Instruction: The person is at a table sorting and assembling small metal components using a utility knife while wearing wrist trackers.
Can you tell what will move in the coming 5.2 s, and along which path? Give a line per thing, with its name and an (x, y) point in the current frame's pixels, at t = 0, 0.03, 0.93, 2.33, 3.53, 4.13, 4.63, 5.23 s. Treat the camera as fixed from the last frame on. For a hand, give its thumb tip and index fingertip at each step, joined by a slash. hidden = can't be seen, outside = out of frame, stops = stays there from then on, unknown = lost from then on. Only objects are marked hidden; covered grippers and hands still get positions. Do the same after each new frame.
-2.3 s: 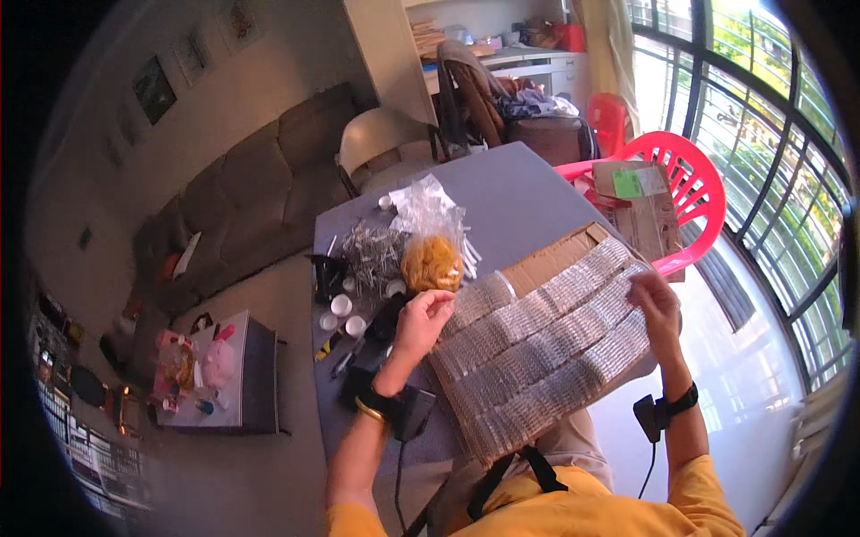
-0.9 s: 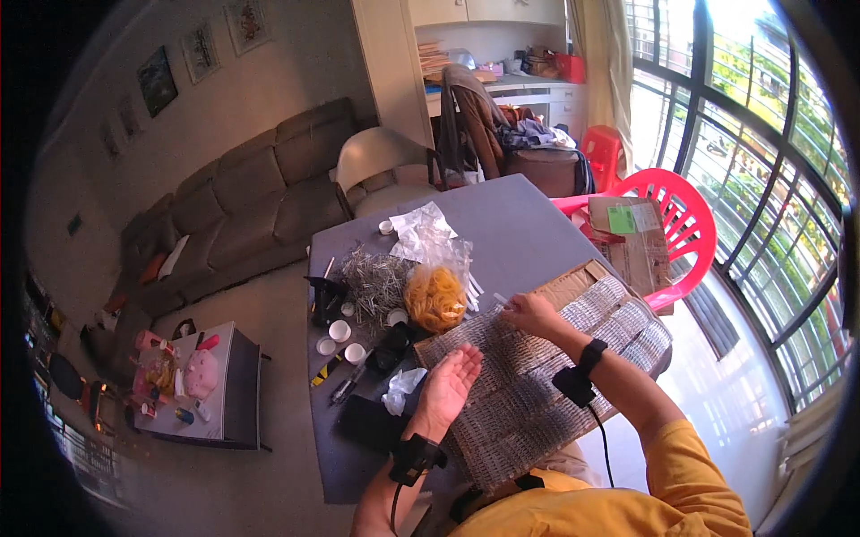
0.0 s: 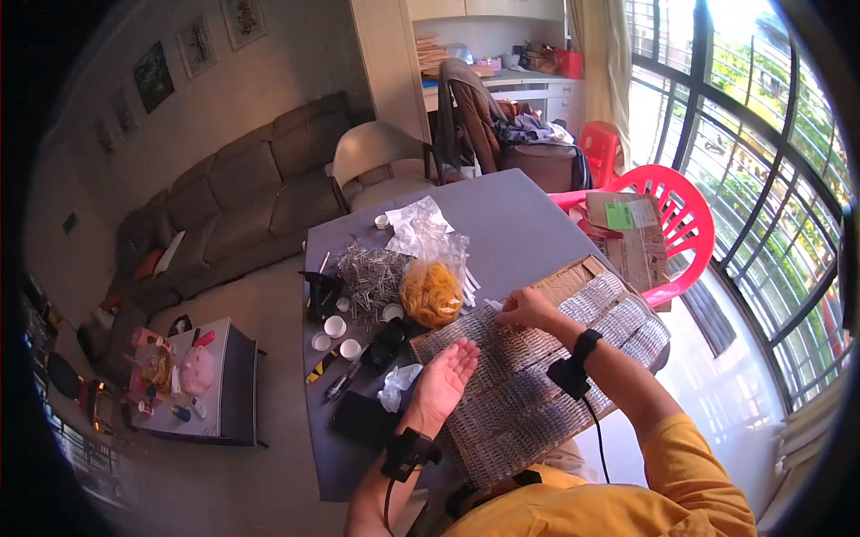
clear plastic hair comb: (490, 311) (492, 311) (510, 296) (478, 361) (496, 361) (505, 359) (504, 360) (509, 367)
left hand: (452, 347)/(464, 341) (452, 347)/(464, 341) (460, 349)/(472, 342) (447, 345)/(481, 334) (499, 372)/(482, 337) (498, 366)/(481, 339) (500, 376)/(488, 343) (506, 381)/(499, 346)
right hand: (497, 321)/(509, 313) (498, 319)/(510, 314) (512, 301)/(517, 304) (526, 363)/(521, 364) (528, 366)/(522, 353) (522, 373)/(520, 382) (522, 364)/(519, 367) (523, 371)/(524, 367)

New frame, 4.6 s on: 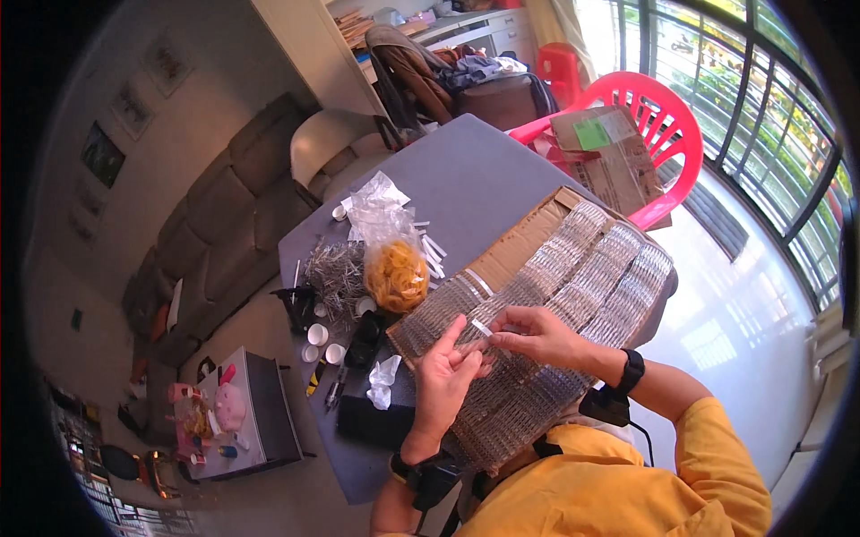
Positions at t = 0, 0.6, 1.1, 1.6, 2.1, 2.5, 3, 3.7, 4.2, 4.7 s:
yellow and black utility knife: (316, 377) (316, 377) (316, 377) (316, 377) (322, 378) (324, 383) (373, 262) (805, 337) hidden hidden
clear plastic hair comb: (476, 336) (488, 338) (475, 334) (346, 390) (331, 445) (341, 446) (376, 395) (740, 330) (805, 277) hidden
left hand: (476, 353)/(459, 319) (489, 354)/(474, 317) (477, 356)/(465, 321) (342, 399)/(342, 389) (325, 452)/(324, 443) (333, 454)/(335, 448) (355, 405)/(365, 393) (736, 319)/(737, 319) (802, 255)/(803, 267) unknown
right hand: (496, 336)/(497, 339) (504, 341)/(506, 334) (491, 335)/(489, 329) (449, 317)/(434, 295) (339, 369)/(332, 366) (335, 371)/(330, 366) (396, 279)/(396, 274) (792, 334)/(789, 340) unknown

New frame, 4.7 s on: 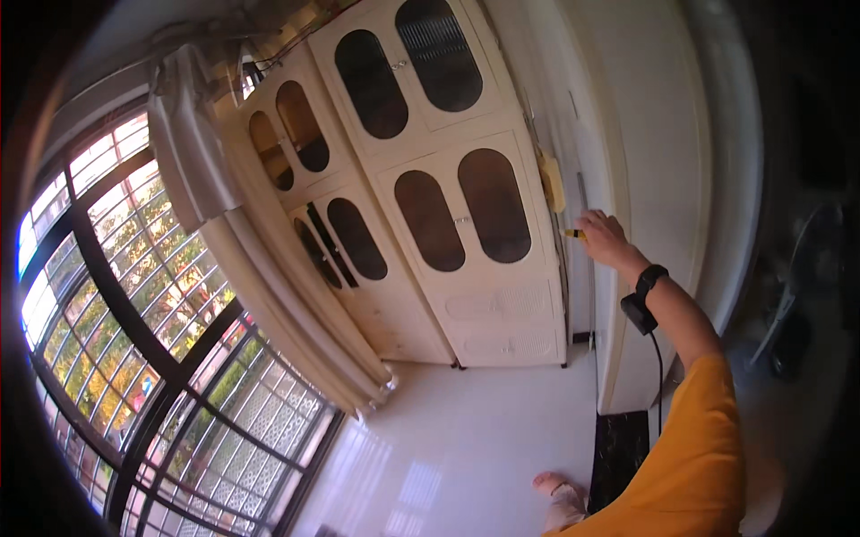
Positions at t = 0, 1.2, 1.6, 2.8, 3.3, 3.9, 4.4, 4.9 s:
clear plastic hair comb: hidden (403, 379) (341, 521) hidden hidden hidden hidden hidden
left hand: outside (397, 382)/(400, 379) (338, 530)/(335, 525) unknown

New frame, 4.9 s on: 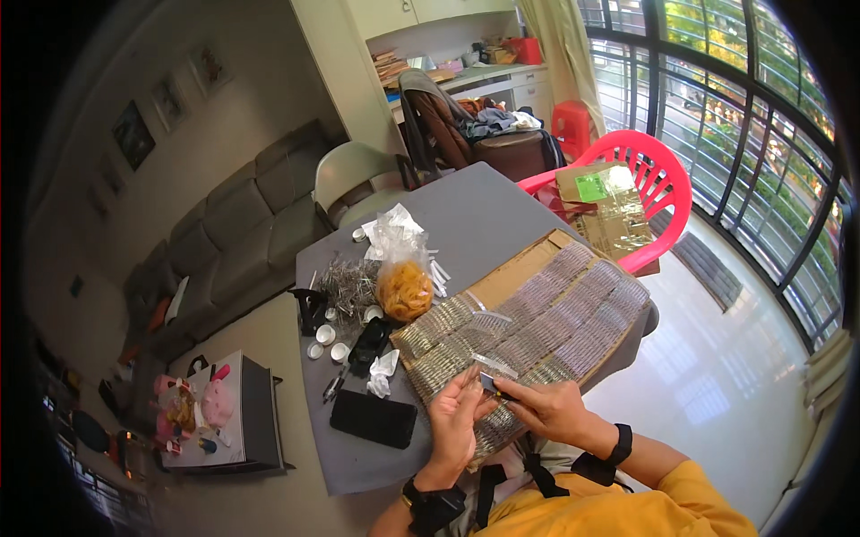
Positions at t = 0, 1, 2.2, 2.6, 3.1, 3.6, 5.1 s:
yellow and black utility knife: (494, 388) (520, 371) (519, 337) (523, 336) (517, 343) (510, 349) (502, 282)
clear plastic hair comb: (490, 373) (486, 362) (495, 364) (498, 365) (496, 370) (489, 374) (414, 387)
left hand: (477, 385)/(479, 366) (477, 371)/(475, 356) (479, 381)/(493, 370) (478, 380)/(489, 365) (468, 374)/(459, 357) (475, 387)/(482, 371) (389, 371)/(415, 359)
right hand: (512, 407)/(502, 383) (526, 389)/(522, 357) (510, 360)/(509, 358) (513, 359)/(513, 355) (508, 367)/(506, 360) (504, 370)/(501, 363) (480, 313)/(470, 286)

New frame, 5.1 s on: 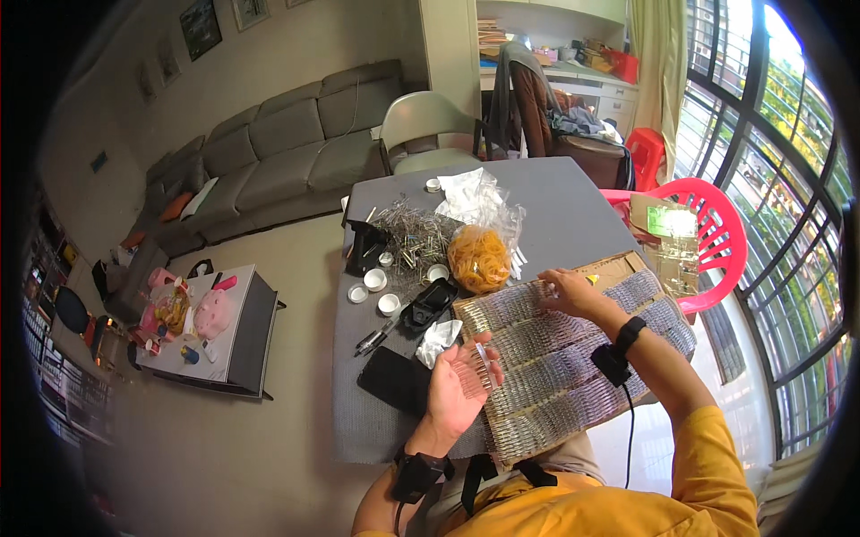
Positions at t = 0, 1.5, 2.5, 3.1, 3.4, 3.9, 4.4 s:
clear plastic hair comb: (473, 368) (525, 389) (521, 388) (530, 395) (520, 389) (522, 390) (527, 410)
clear plastic hair comb: (573, 323) (573, 323) (573, 323) (573, 323) (568, 324) (564, 343) (540, 397)
clear plastic hair comb: (542, 291) (543, 363) (526, 382) hidden hidden hidden hidden
left hand: (450, 343)/(483, 338) (513, 359)/(535, 345) (501, 360)/(532, 360) (518, 366)/(545, 367) (502, 360)/(529, 353) (495, 357)/(538, 361) (505, 360)/(554, 380)
right hand: (542, 306)/(540, 276) (551, 370)/(543, 352) (541, 380)/(528, 362) (546, 384)/(544, 369) (559, 334)/(570, 311) (571, 343)/(565, 326) (531, 407)/(516, 384)

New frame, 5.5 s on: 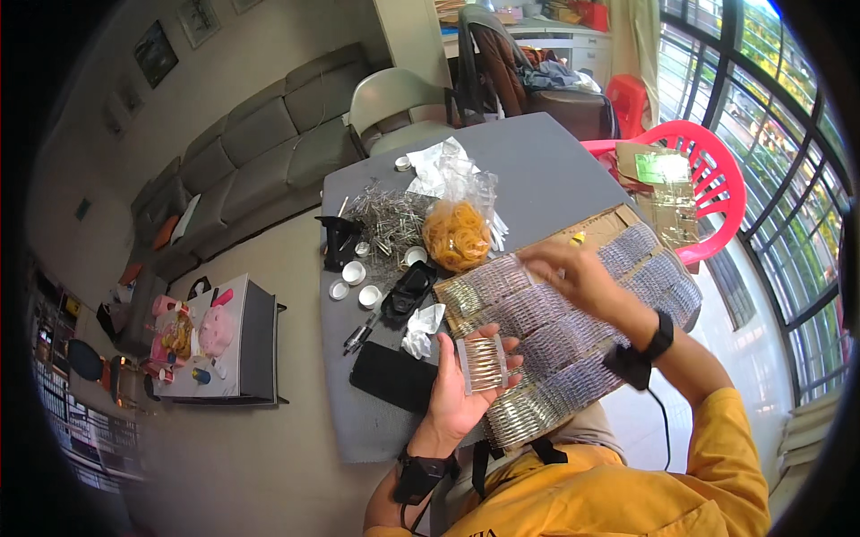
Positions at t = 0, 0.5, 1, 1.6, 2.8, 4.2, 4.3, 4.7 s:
clear plastic hair comb: (482, 364) (507, 368) (492, 357) (508, 366) (492, 368) (490, 351) (491, 354) (483, 360)
clear plastic hair comb: hidden (520, 270) (518, 265) (516, 315) hidden hidden hidden hidden
clear plastic hair comb: hidden hidden hidden (511, 270) (510, 269) (504, 335) (501, 337) hidden
left hand: (440, 335)/(494, 328) (479, 336)/(520, 325) (457, 334)/(495, 326) (477, 331)/(518, 332) (462, 338)/(503, 341) (454, 329)/(491, 319) (457, 330)/(493, 320) (446, 337)/(483, 329)
right hand: (533, 270)/(528, 260) (534, 397)/(522, 368) (512, 280)/(520, 248) (531, 308)/(518, 299) (515, 289)/(495, 256) (516, 350)/(517, 344) (512, 354)/(513, 341) (497, 333)/(498, 292)

